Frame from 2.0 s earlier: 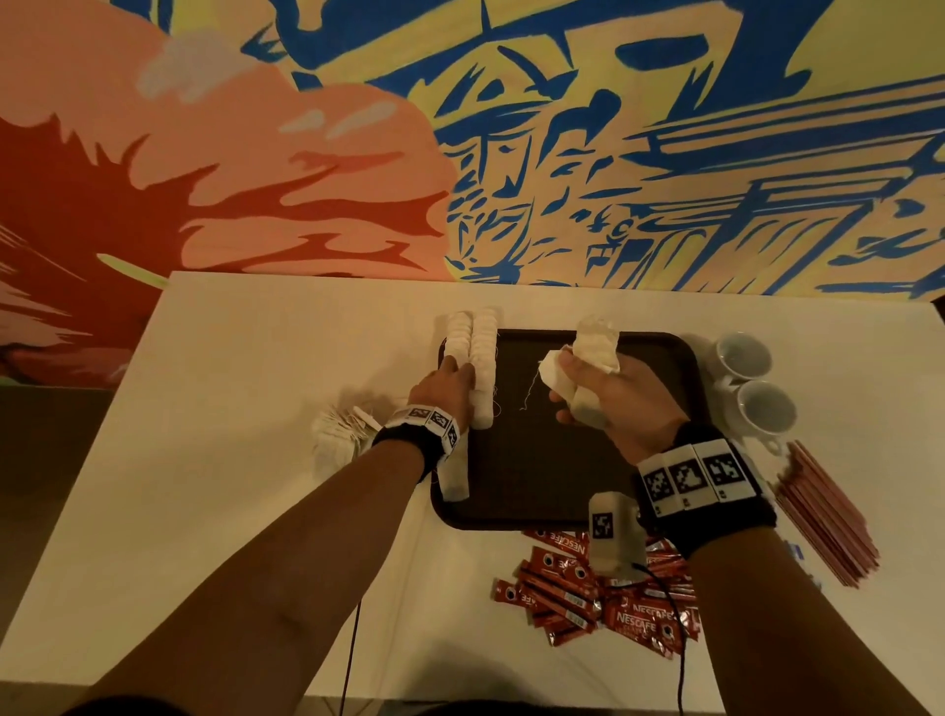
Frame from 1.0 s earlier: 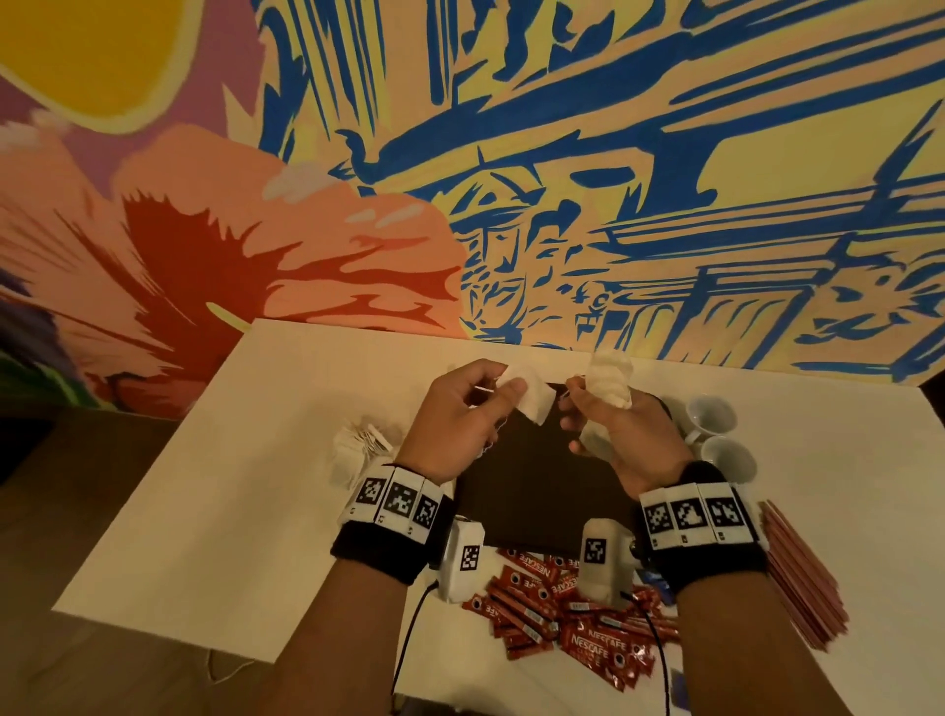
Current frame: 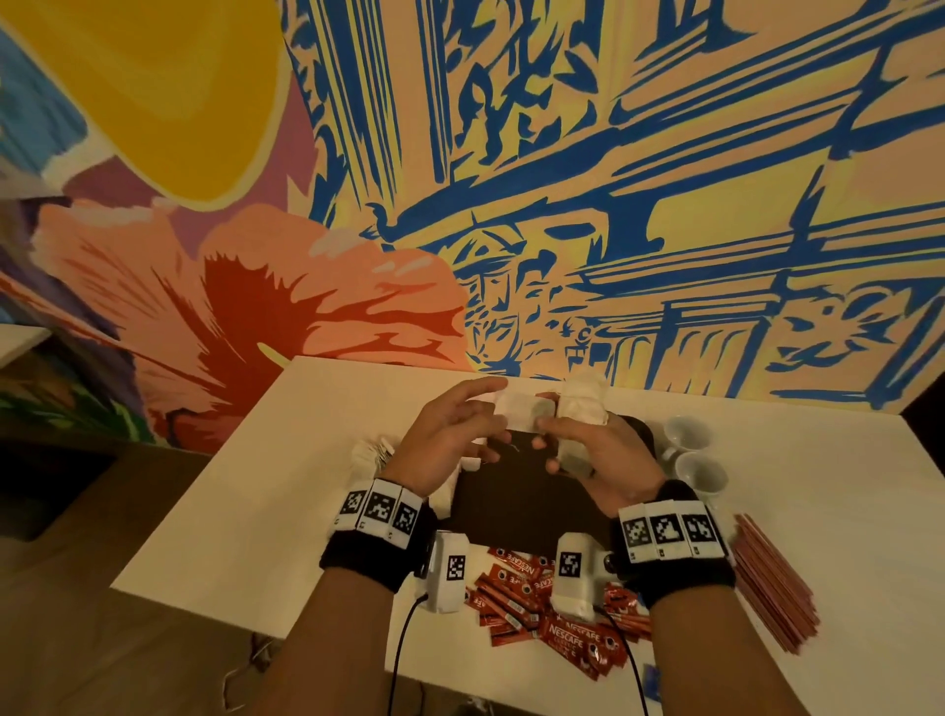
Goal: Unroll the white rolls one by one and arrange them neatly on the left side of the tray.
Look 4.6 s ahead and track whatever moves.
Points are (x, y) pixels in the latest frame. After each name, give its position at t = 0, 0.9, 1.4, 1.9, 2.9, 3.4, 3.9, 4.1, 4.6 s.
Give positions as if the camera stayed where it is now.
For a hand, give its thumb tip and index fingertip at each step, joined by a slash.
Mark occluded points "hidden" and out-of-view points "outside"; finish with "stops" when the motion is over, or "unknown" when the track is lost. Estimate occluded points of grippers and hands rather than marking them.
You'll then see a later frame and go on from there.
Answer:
bunch of white tea bags: (580, 416) (534, 408) (538, 398) (527, 409) (513, 415) (537, 408) (559, 409) (593, 404) (575, 391)
white rolled tea bag: (518, 409) (495, 429) (454, 372) (463, 447) (470, 466) (457, 446) hidden hidden hidden
white rolled tea bag: hidden hidden hidden hidden hidden hidden (494, 391) (485, 380) (532, 373)
left hand: (506, 419)/(509, 387) (488, 402)/(492, 398) (441, 355)/(447, 352) (460, 433)/(464, 431) (464, 441)/(473, 438) (480, 397)/(484, 401) (489, 382)/(492, 392) (470, 367)/(476, 375) (521, 369)/(526, 372)
right hand: (539, 419)/(536, 399) (497, 427)/(510, 432) (519, 382)/(507, 401) (507, 403)/(513, 406) (500, 410)/(505, 417) (525, 402)/(526, 418) (541, 397)/(529, 402) (581, 384)/(565, 389) (537, 394)/(538, 391)

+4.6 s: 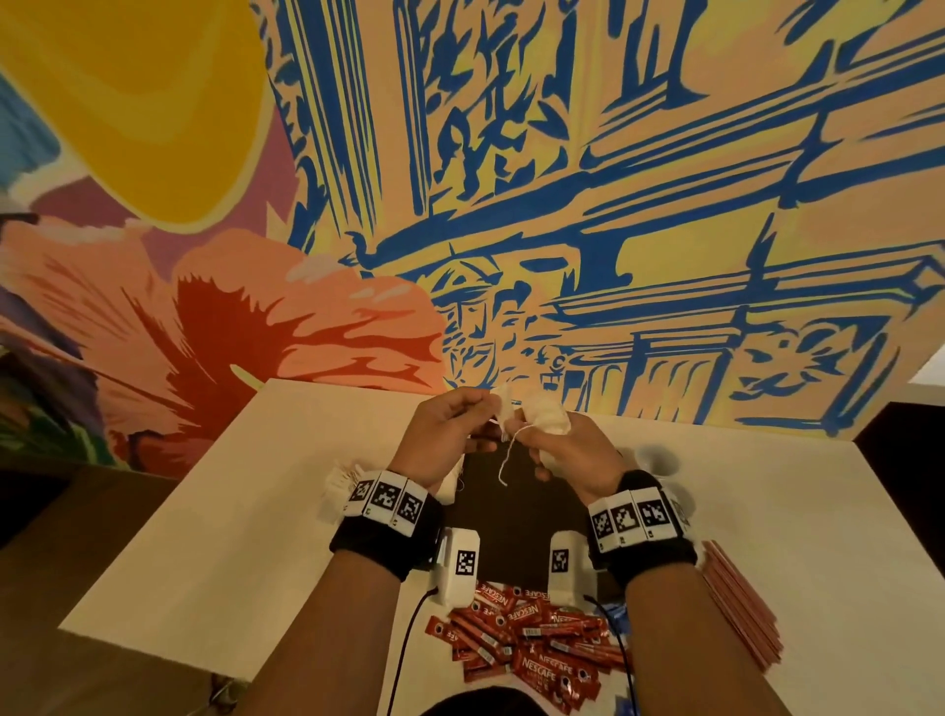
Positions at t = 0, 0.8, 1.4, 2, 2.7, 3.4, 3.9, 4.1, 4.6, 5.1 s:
bunch of white tea bags: (546, 424) (545, 432) (516, 414) (521, 443) (516, 448) (506, 432) (492, 423) (517, 435) (549, 457) (544, 492)
white rolled tea bag: (503, 409) (495, 437) (468, 410) (430, 462) (442, 491) (433, 482) hidden hidden hidden hidden
white rolled tea bag: hidden hidden hidden hidden hidden hidden (460, 416) (458, 415) (472, 434) (498, 465)
left hand: (494, 403)/(499, 405) (480, 428)/(483, 415) (457, 398)/(453, 401) (427, 452)/(432, 458) (444, 479)/(449, 476) (463, 425)/(465, 428) (458, 416)/(459, 419) (453, 414)/(457, 415) (461, 425)/(466, 423) (487, 458)/(489, 446)
right hand: (510, 427)/(511, 424) (507, 441)/(518, 446) (486, 416)/(493, 425) (511, 435)/(499, 448) (505, 438)/(497, 453) (491, 427)/(493, 428) (471, 421)/(472, 433) (495, 415)/(487, 432) (539, 446)/(520, 445) (498, 491)/(507, 501)

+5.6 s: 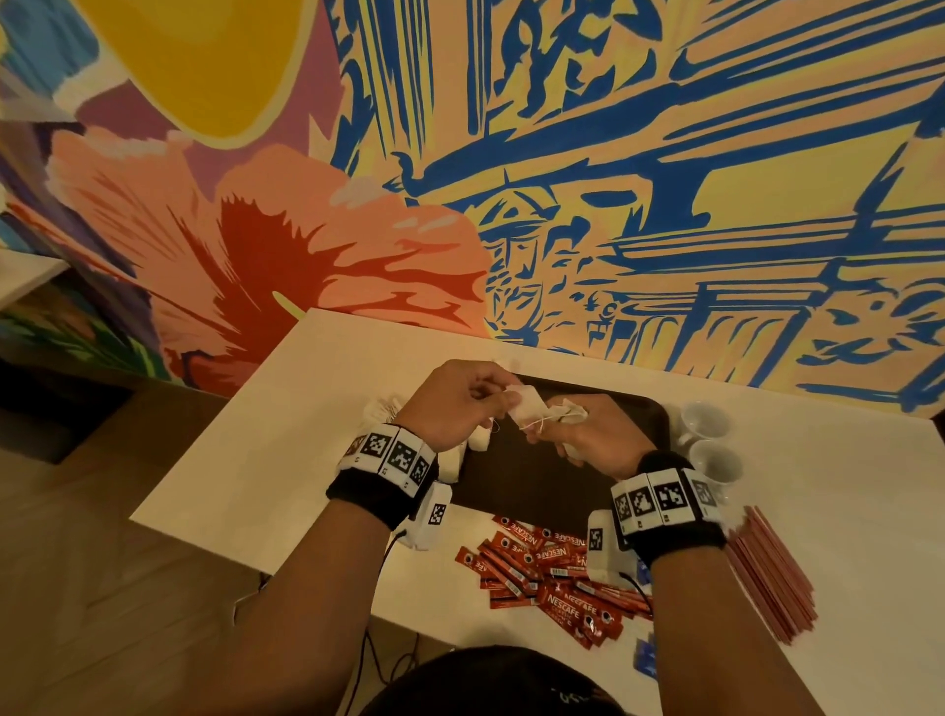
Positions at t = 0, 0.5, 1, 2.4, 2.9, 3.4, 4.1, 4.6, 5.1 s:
bunch of white tea bags: (567, 424) (561, 405) (549, 391) (550, 340) (583, 360) (600, 391) (589, 421) (589, 460) (569, 451)
white rolled tea bag: (526, 406) (478, 342) (474, 428) hidden hidden hidden hidden hidden hidden
white rolled tea bag: hidden hidden hidden hidden (522, 328) (532, 365) (535, 412) (449, 417) (467, 450)
left hand: (514, 396)/(521, 389) (462, 330)/(465, 328) (475, 415)/(477, 415) (503, 308)/(514, 318) (515, 306)/(518, 315) (522, 343)/(526, 346) (520, 393)/(522, 392) (441, 404)/(439, 406) (469, 445)/(466, 444)
right hand: (529, 428)/(535, 436) (533, 408)/(533, 401) (542, 363)/(519, 383) (529, 329)/(530, 338) (562, 347)/(545, 344) (579, 357)/(558, 351) (542, 421)/(545, 431) (567, 419)/(554, 442) (555, 467)/(541, 447)

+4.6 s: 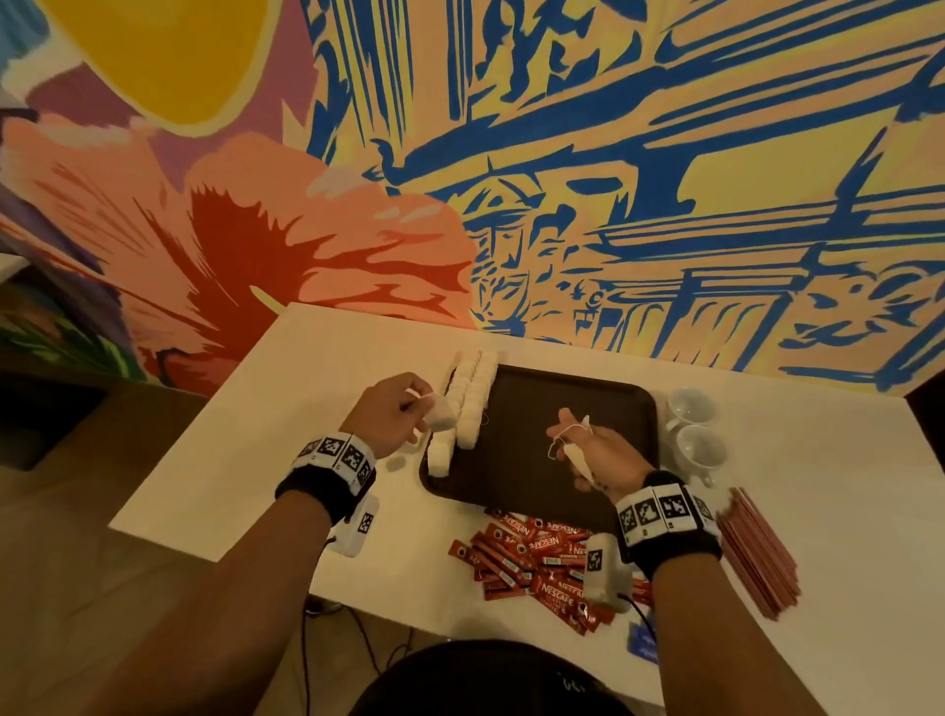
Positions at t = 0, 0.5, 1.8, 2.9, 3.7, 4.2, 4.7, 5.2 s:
bunch of white tea bags: (580, 450) (560, 441) (547, 374) (566, 399) (578, 402) (499, 408) (516, 446) (508, 437)
white rolled tea bag: (439, 412) (457, 444) hidden hidden hidden hidden hidden hidden
white rolled tea bag: hidden hidden hidden (528, 440) (422, 416) (443, 391) (446, 420) (457, 437)
left hand: (430, 399)/(428, 401) (459, 438)/(455, 438) (492, 366)/(499, 368) (523, 416)/(520, 430) (437, 406)/(417, 423) (451, 397)/(450, 401) (452, 420)/(452, 425) (463, 435)/(469, 429)
right hand: (558, 410)/(546, 433) (546, 458)/(532, 439) (526, 363)/(531, 365) (535, 395)/(527, 401) (552, 392)/(534, 385) (465, 418)/(465, 413) (505, 450)/(497, 436) (498, 437)/(491, 439)

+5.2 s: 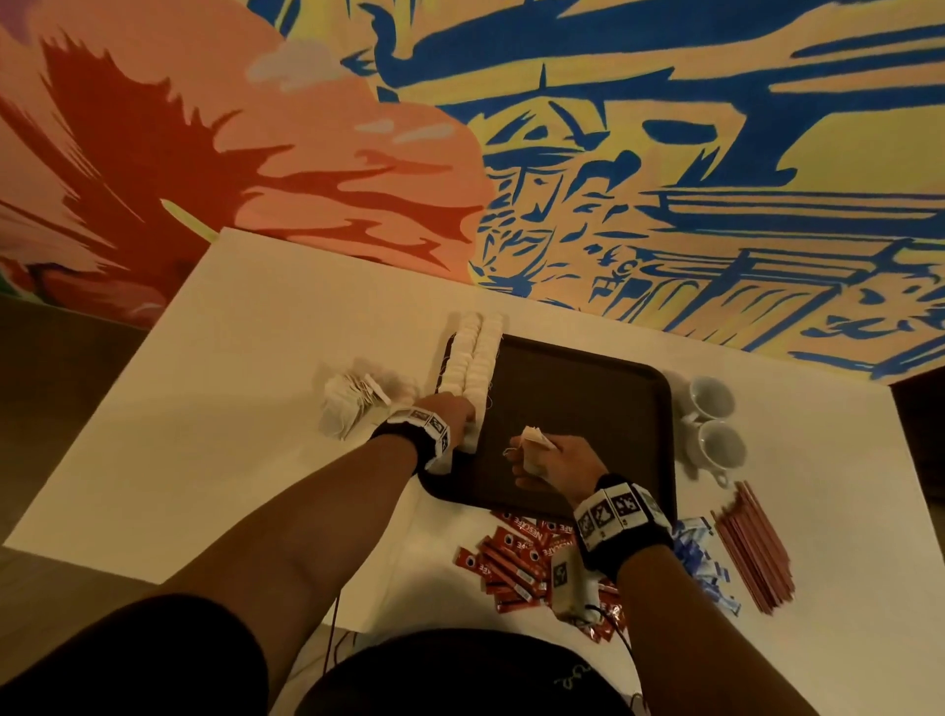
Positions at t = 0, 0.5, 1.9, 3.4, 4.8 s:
bunch of white tea bags: (534, 447) (530, 438) (691, 489) (570, 433) (568, 439)
white rolled tea bag: hidden hidden (590, 468) (528, 402) (471, 442)
left hand: (468, 428)/(472, 417) (475, 409)/(481, 398) (581, 459)/(576, 461) (530, 416)/(530, 395) (471, 424)/(476, 410)
right hand: (524, 448)/(512, 447) (521, 447)/(510, 438) (680, 474)/(658, 450) (528, 429)/(523, 423) (556, 449)/(540, 426)

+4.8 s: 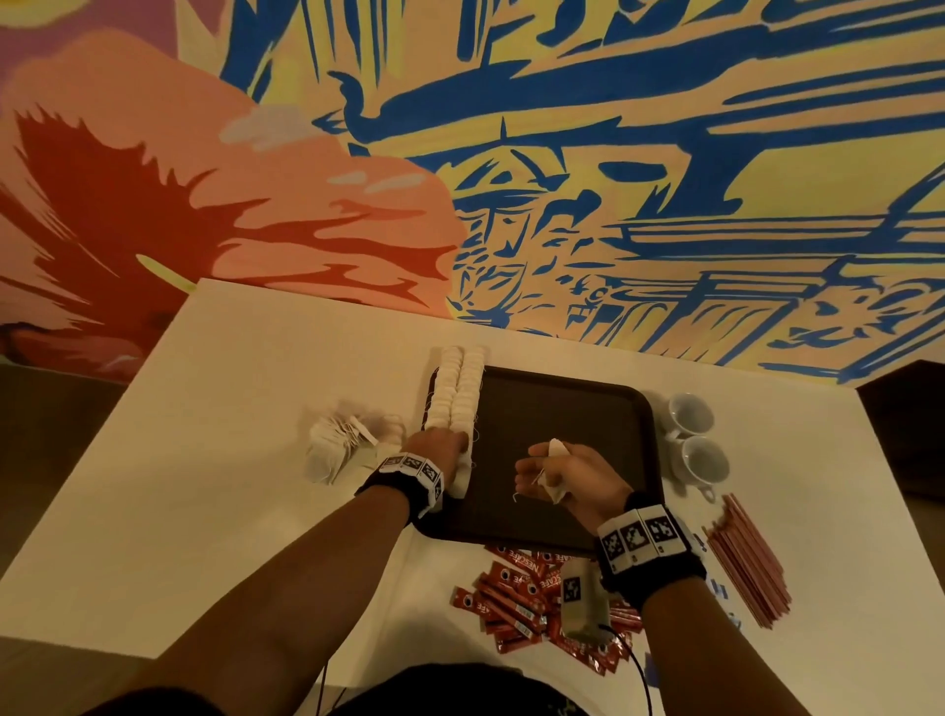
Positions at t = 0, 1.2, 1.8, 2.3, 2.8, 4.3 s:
white rolled tea bag: hidden (582, 510) (611, 529) (572, 496) hidden (499, 369)
left hand: (459, 459)/(463, 444) (560, 517)/(567, 491) (531, 472)/(531, 458) (568, 475)/(565, 470) unknown
right hand: (544, 479)/(527, 457) (591, 492)/(575, 495) (621, 501)/(595, 511) (595, 501)/(578, 500) unknown

